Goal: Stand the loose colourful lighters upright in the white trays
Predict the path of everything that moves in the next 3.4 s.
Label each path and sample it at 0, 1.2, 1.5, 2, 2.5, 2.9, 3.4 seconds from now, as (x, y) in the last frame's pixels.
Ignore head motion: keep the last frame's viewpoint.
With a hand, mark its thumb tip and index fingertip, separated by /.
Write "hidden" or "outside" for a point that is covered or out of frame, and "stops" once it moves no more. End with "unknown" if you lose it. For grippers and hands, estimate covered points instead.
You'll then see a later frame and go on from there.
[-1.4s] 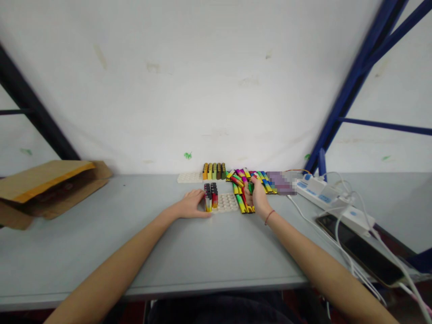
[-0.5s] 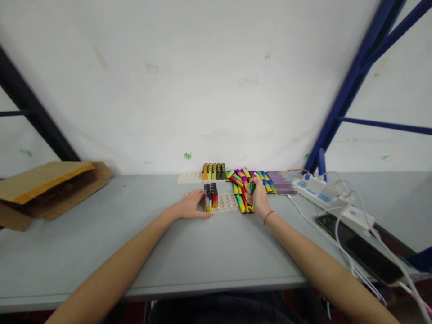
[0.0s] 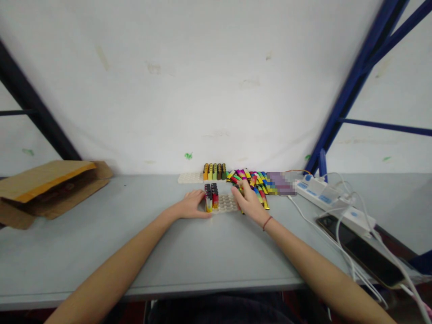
green and yellow lighter: (238, 187) (219, 204) stops
green and yellow lighter: hidden hidden (241, 204) (243, 206) (246, 201) (248, 184) (240, 183)
right hand: (233, 189)/(233, 190) (232, 194)/(226, 185) (244, 205)/(245, 200) (239, 212)/(242, 201) (243, 205)/(242, 200) (248, 186)/(241, 175) (238, 186)/(236, 182)

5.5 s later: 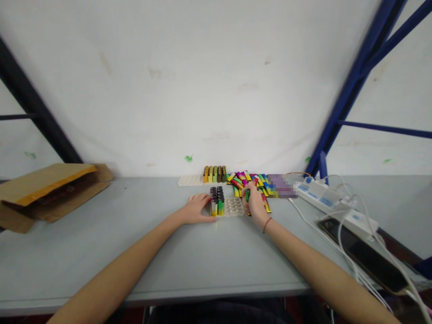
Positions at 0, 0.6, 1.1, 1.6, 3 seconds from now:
green and yellow lighter: (248, 194) (243, 195) (238, 195) (227, 194) (226, 193)

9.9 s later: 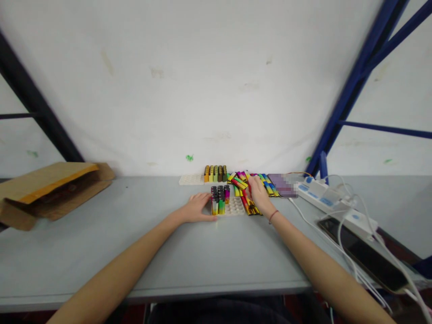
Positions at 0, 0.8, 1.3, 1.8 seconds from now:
blue and yellow lighter: hidden (265, 206) (264, 204) (263, 195)

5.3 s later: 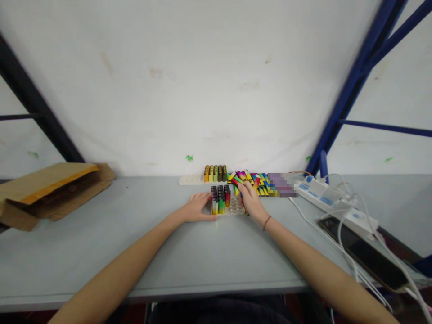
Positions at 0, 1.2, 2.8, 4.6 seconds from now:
blue and yellow lighter: (239, 188) (228, 203) stops
purple and yellow lighter: hidden (251, 199) (256, 188) (251, 188)
right hand: (239, 185)/(238, 193) (251, 192)/(254, 195) (257, 178)/(255, 193) (252, 178)/(246, 187)

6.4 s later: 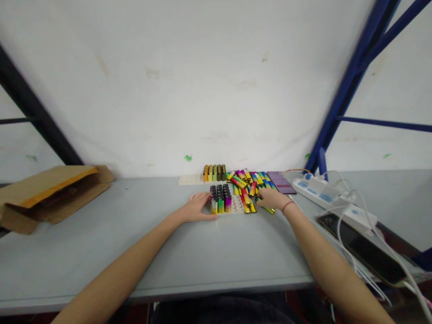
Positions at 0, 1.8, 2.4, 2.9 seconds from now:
green and yellow lighter: (265, 205) hidden (255, 187) (253, 185)

